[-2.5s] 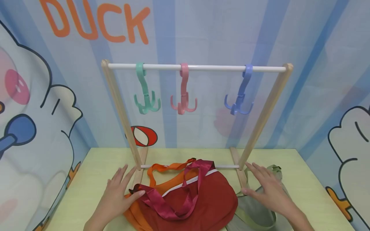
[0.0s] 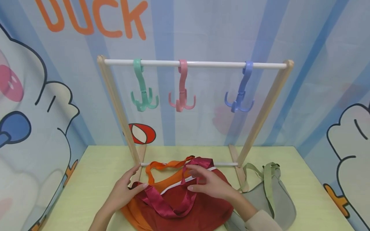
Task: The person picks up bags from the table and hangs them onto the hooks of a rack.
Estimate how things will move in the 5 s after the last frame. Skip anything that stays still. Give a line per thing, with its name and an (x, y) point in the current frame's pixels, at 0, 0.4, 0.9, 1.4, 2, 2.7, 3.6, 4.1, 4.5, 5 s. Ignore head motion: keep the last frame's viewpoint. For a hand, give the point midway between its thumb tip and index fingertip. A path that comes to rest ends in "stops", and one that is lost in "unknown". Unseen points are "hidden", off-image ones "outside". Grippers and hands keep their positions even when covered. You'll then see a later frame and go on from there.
left hand: (148, 169) (156, 168) (159, 169) (159, 168) stops
right hand: (186, 171) (182, 171) (178, 168) (175, 164) (174, 165) (175, 163) stops

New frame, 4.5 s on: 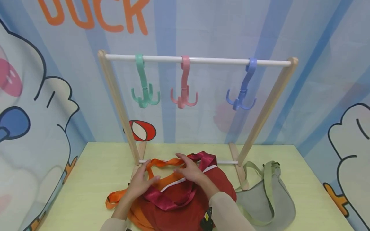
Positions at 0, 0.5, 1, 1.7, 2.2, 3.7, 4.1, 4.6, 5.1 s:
left hand: (157, 164) (158, 164) (158, 164) (159, 166) (159, 167) (162, 169) (162, 169) (162, 171) (162, 172)
right hand: (175, 157) (176, 160) (178, 162) (179, 163) (180, 165) (181, 168) (181, 169) stops

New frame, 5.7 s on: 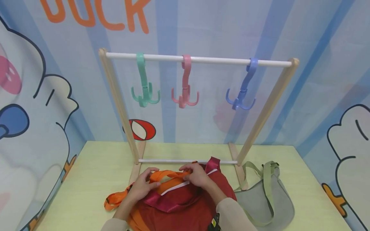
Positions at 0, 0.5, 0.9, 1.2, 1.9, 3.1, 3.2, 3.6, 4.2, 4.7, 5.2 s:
orange crescent bag: (164, 187) (162, 187) (161, 188) (160, 188) (159, 189) (158, 190) stops
left hand: (162, 171) (160, 166) (160, 164) (160, 162) (160, 160) (158, 161) (157, 161) (152, 159) (141, 159) (137, 160) (136, 157)
right hand: (181, 169) (181, 166) (181, 164) (180, 164) (177, 164) (177, 163) (177, 163) (178, 160) (179, 157) stops

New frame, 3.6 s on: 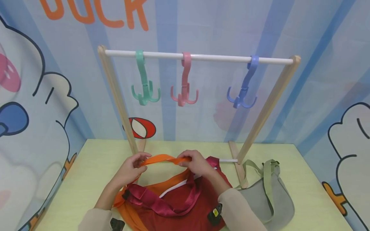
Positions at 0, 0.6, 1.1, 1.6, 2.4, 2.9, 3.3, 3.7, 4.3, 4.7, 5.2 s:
left hand: (152, 158) (141, 157) (137, 158) (136, 155) (137, 153) (138, 151) (140, 150) (140, 149) (141, 147) (139, 144) (138, 139)
right hand: (178, 158) (179, 155) (180, 154) (180, 154) (178, 154) (178, 155) (175, 151) (174, 154) (174, 149) (174, 148) (176, 144)

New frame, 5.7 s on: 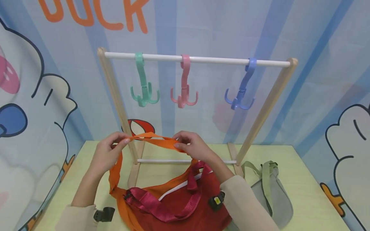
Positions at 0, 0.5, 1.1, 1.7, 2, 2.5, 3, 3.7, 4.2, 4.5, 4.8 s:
orange crescent bag: (154, 191) (154, 190) (154, 188) (153, 188) (153, 186) (153, 185) (153, 184) (151, 182) (150, 182) (149, 180) (147, 177)
left hand: (135, 137) (133, 134) (130, 130) (128, 127) (125, 125) (124, 123) (125, 123) (123, 119) (123, 115) (123, 113) (124, 110)
right hand: (174, 141) (173, 138) (171, 134) (170, 133) (170, 130) (169, 126) (168, 123) (166, 118) (165, 115) (164, 112) (165, 108)

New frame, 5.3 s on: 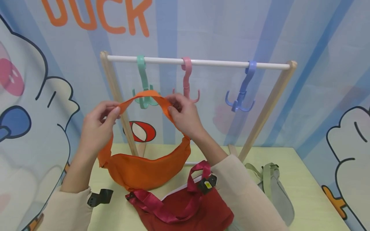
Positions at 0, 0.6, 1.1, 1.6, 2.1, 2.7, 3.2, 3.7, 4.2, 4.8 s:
pink plastic hook: (187, 85) (190, 84) (194, 84) stops
right hand: (168, 104) (170, 98) (172, 95) (172, 94) (171, 94) (168, 98) (167, 99) (167, 100) (167, 100) (165, 104)

